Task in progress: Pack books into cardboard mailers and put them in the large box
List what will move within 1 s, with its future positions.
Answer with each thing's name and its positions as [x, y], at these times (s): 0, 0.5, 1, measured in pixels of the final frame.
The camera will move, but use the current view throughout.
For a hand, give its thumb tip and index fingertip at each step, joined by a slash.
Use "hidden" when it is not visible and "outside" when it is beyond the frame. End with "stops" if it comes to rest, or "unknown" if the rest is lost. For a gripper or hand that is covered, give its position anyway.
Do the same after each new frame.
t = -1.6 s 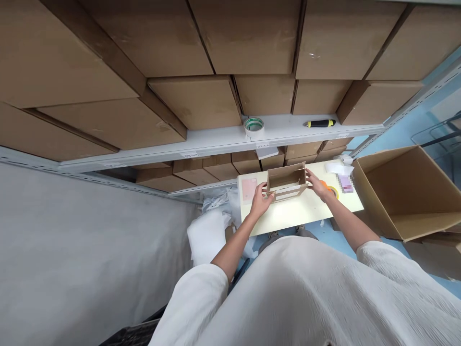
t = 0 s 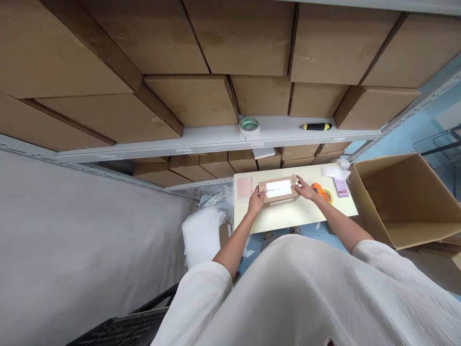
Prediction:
right hand: [291, 186]/[293, 176] [302, 186]/[303, 176] [296, 187]/[297, 179]

